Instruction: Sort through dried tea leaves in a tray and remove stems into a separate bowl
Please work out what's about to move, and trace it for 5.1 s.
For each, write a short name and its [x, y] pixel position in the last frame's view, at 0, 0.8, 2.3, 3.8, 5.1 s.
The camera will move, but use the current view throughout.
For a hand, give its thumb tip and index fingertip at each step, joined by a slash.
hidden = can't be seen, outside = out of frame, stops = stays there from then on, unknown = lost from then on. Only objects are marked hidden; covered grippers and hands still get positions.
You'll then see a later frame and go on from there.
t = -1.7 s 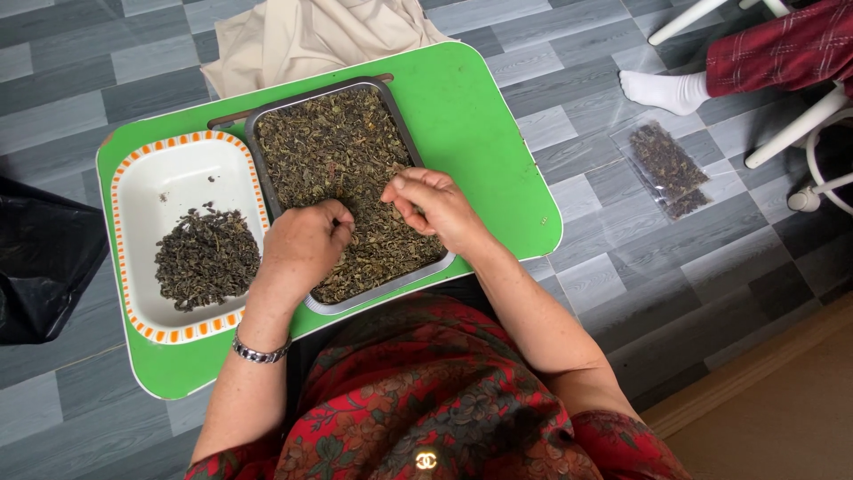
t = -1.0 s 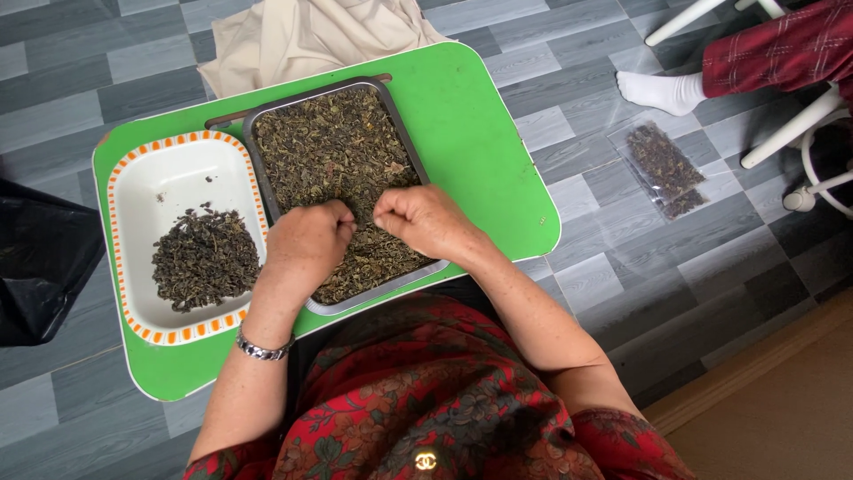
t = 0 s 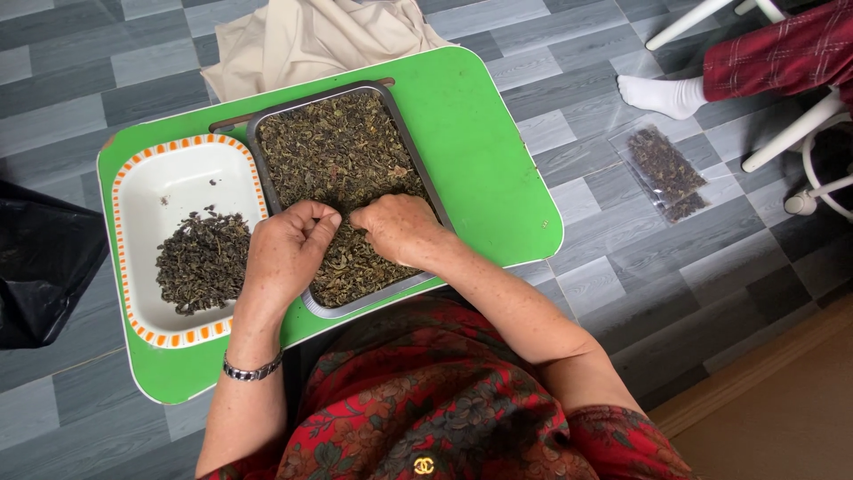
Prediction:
small handful of dark tea bits: hidden [300, 244] [363, 220] [181, 263] hidden
left hand: [333, 223]/[338, 227] [298, 208]/[306, 208] [325, 204]/[355, 187] [168, 228]/[144, 206] [221, 210]/[202, 191]
right hand: [371, 234]/[353, 227] [385, 199]/[380, 203] [372, 203]/[366, 200] [397, 213]/[401, 195] [364, 239]/[363, 233]

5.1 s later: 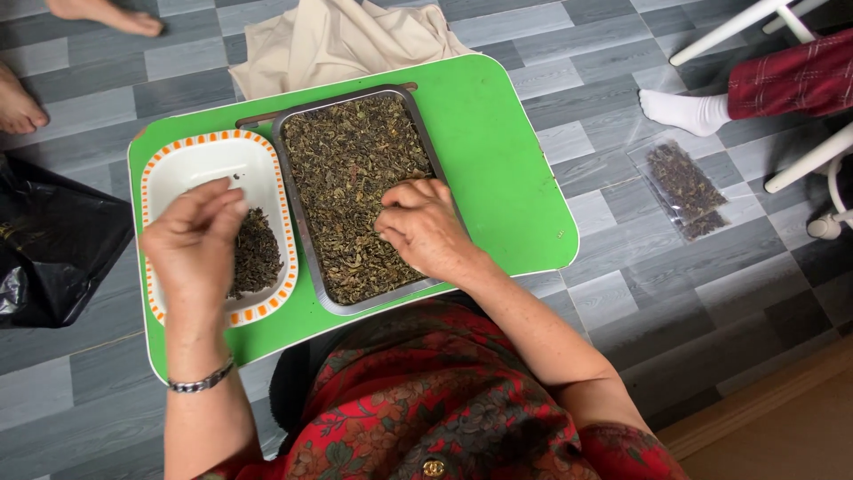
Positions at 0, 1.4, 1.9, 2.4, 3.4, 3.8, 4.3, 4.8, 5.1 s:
left hand: [246, 203]/[229, 183] [365, 249]/[356, 249] [358, 241]/[359, 245] [331, 205]/[338, 210] [324, 209]/[336, 196] [327, 211]/[335, 195] [348, 209]/[356, 203] [376, 207]/[376, 195] [378, 198]/[377, 192]
right hand: [380, 239]/[380, 232] [401, 215]/[403, 219] [398, 223]/[392, 226] [385, 238]/[368, 241] [376, 232]/[372, 224] [394, 204]/[396, 211] [408, 216]/[407, 211] stops

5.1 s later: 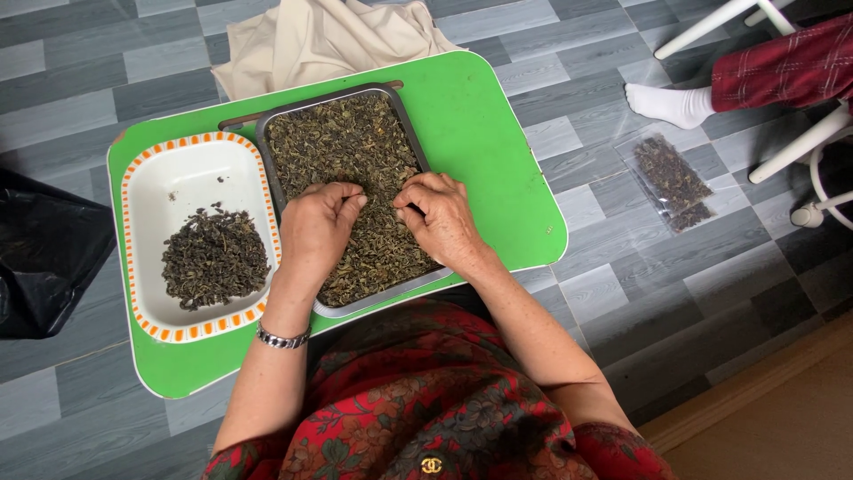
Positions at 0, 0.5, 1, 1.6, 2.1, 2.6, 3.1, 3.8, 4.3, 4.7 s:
left hand: [363, 197]/[362, 191] [335, 166]/[348, 164] [316, 183]/[318, 169] [356, 197]/[367, 192] [342, 216]/[356, 215] [355, 202]/[358, 198] [375, 212]/[376, 226] [381, 213]/[376, 194] [341, 182]/[345, 183] [315, 183]/[319, 171]
right hand: [399, 211]/[397, 208] [409, 196]/[399, 198] [411, 198]/[397, 199] [390, 197]/[387, 191] [413, 202]/[400, 208] [384, 228]/[382, 214] [388, 207]/[395, 205] [391, 196]/[386, 200] [406, 171]/[398, 177] [396, 176]/[384, 180]

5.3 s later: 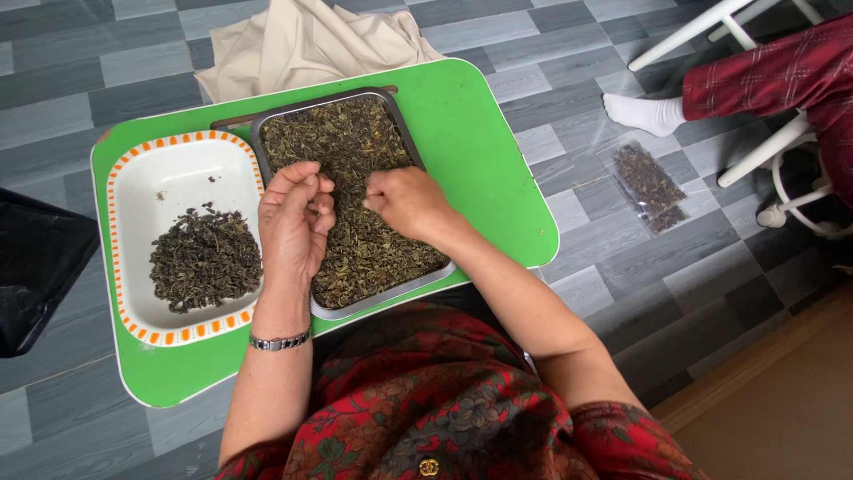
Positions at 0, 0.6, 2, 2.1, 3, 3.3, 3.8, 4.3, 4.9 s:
left hand: [314, 180]/[317, 166] [317, 176]/[318, 166] [318, 177]/[319, 167] [318, 177]/[320, 167] [307, 174]/[309, 164] [309, 174]/[310, 166] [310, 174]/[313, 166] [392, 220]/[401, 218] [386, 222]/[388, 218]
right hand: [368, 199]/[367, 208] [377, 186]/[379, 194] [369, 196]/[364, 205] [370, 190]/[364, 201] [347, 242]/[349, 239] [350, 227]/[348, 234] [379, 180]/[373, 187] [421, 191]/[414, 181] [426, 178]/[418, 179]

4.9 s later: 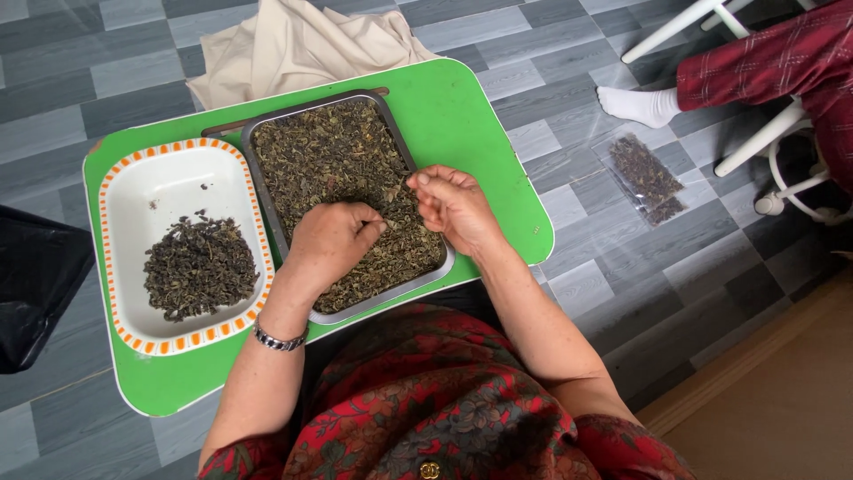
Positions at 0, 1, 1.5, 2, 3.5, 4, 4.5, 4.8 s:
left hand: [379, 225]/[381, 220] [354, 195]/[357, 188] [355, 201]/[359, 195] [365, 219]/[370, 213] [364, 219]/[373, 220] [371, 202]/[382, 205] [345, 175]/[361, 176] [314, 169]/[326, 168]
right hand: [418, 179]/[409, 180] [388, 223]/[381, 224] [365, 231]/[361, 231] [397, 196]/[391, 204] [408, 198]/[399, 189] [412, 189]/[400, 190] [408, 176]/[398, 185] [407, 195]/[396, 199]

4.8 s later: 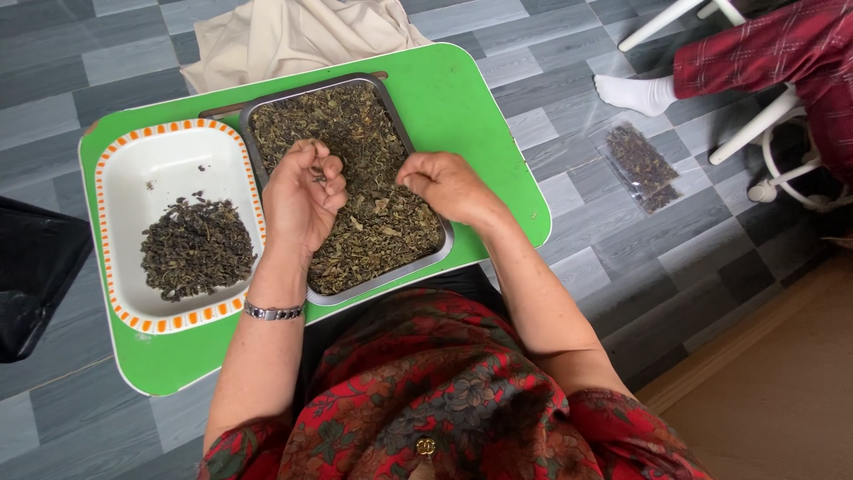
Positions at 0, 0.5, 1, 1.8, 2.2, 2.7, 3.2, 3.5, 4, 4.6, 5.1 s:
right hand: [405, 176]/[394, 180] [385, 199]/[370, 204] [382, 209]/[360, 196] [377, 193]/[369, 192] [383, 196]/[382, 188] [388, 171]/[381, 189] [372, 188]/[360, 189] [372, 205]/[362, 199] [381, 179]/[375, 181] [377, 153]/[378, 168] [389, 148]/[375, 157]

